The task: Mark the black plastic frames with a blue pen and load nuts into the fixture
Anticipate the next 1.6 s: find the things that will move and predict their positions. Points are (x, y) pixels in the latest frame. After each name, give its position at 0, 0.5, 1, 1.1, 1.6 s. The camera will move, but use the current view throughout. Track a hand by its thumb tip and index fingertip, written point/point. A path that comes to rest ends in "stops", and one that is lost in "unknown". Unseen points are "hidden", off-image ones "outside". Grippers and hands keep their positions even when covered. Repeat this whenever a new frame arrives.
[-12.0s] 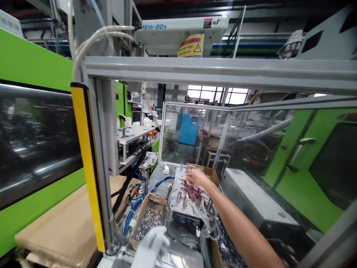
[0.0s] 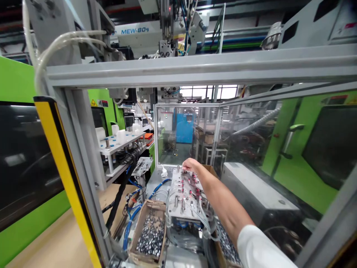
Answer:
right hand: (178, 161)/(179, 162) (178, 157)/(178, 158) (256, 252)/(242, 242) (266, 259)/(254, 255) outside

